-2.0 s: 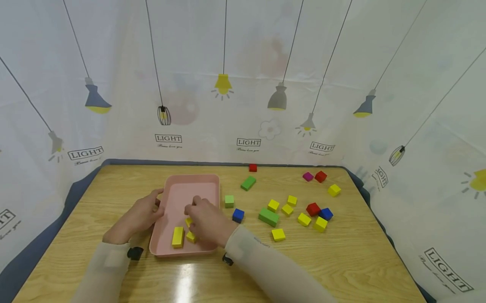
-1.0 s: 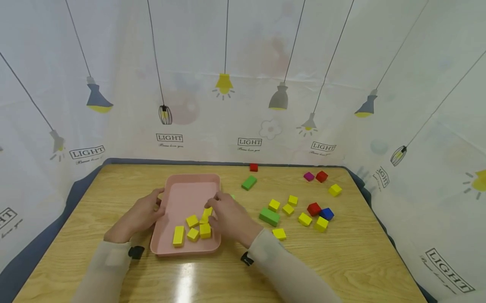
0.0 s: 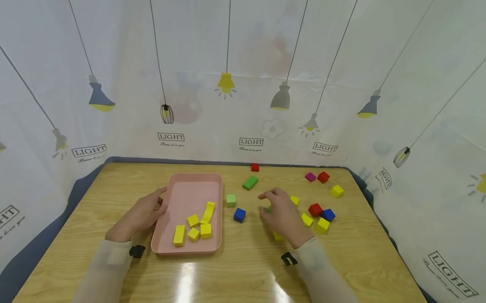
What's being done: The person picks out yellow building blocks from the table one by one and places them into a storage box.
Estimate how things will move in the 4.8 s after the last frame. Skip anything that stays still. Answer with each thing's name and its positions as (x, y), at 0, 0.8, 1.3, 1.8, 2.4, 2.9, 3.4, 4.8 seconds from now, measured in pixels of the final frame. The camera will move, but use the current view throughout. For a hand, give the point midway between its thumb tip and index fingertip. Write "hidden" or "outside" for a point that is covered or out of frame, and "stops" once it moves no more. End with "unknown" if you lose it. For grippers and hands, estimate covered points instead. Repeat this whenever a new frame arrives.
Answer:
yellow cube block: hidden (276, 204) (276, 205) (275, 204) (273, 202) (251, 201) (221, 197) (182, 205)
right hand: (259, 202) (269, 202) (269, 202) (269, 202) (266, 199) (245, 199) (218, 197) (184, 204)

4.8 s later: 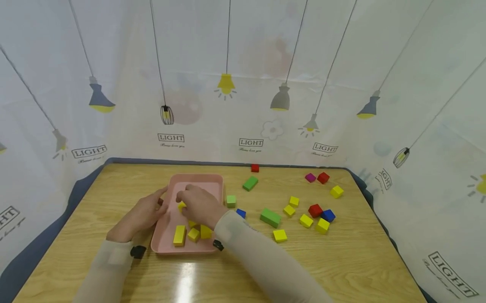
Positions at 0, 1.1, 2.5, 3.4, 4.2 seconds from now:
right hand: (184, 205) (232, 190) (309, 186) (326, 189) (326, 194)

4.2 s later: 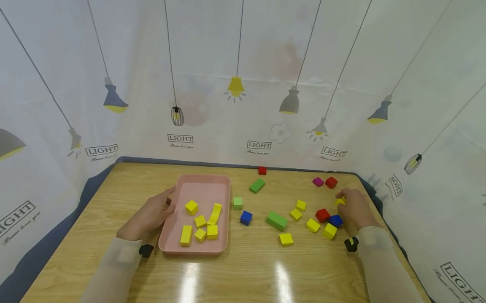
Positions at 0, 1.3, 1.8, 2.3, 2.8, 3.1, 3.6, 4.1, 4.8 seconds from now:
yellow cube block: (340, 201) (327, 195) (308, 191) (284, 189) (253, 188) (239, 187) (220, 190) (218, 197) (221, 198)
right hand: (334, 198) (321, 193) (301, 190) (278, 189) (253, 188) (239, 187) (221, 191) (218, 194) (228, 194)

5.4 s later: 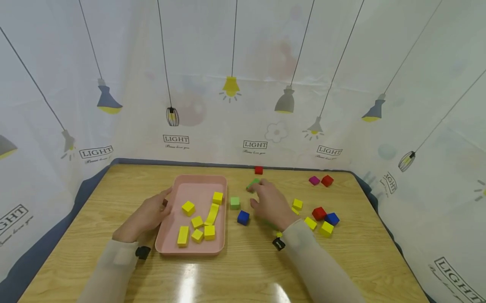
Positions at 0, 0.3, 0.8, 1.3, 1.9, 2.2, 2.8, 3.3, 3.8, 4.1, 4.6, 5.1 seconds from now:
yellow cube block: (298, 205) (297, 204) (296, 203) (296, 202) (293, 201) (291, 201) (279, 194) (256, 191) (227, 192) (208, 200) (201, 208) (200, 211)
right hand: (250, 194) (266, 195) (287, 196) (289, 198) (286, 199) (285, 199) (273, 192) (254, 189) (225, 192) (208, 200) (199, 206) (204, 207)

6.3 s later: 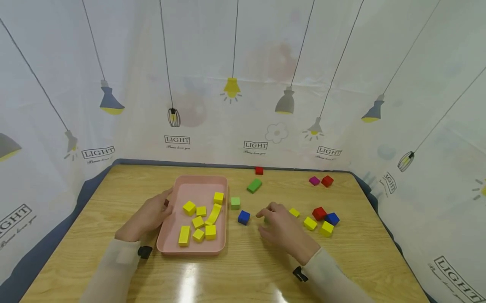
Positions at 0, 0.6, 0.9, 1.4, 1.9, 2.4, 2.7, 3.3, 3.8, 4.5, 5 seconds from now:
flat yellow block: hidden (282, 237) (284, 236) (282, 238) (279, 239) (258, 238) (237, 236) (212, 240) (215, 243) stops
right hand: (258, 220) (275, 232) (277, 234) (276, 235) (272, 236) (254, 237) (234, 237) (210, 239) (209, 241) (222, 235) (243, 222)

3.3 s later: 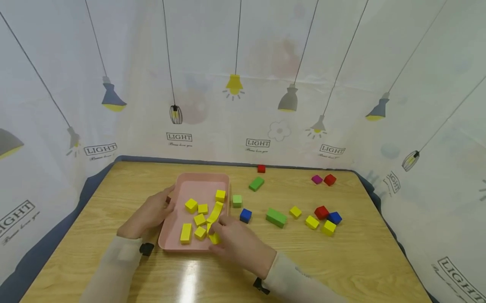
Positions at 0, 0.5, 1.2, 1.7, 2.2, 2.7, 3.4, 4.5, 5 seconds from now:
yellow cube block: (295, 212) (295, 212) (295, 212) (295, 212) (295, 212) (295, 212) (294, 212) (291, 207) (272, 198)
right hand: (212, 237) (211, 239) (224, 233) (245, 220) (272, 207) (285, 205) (288, 210) (286, 205) (266, 197)

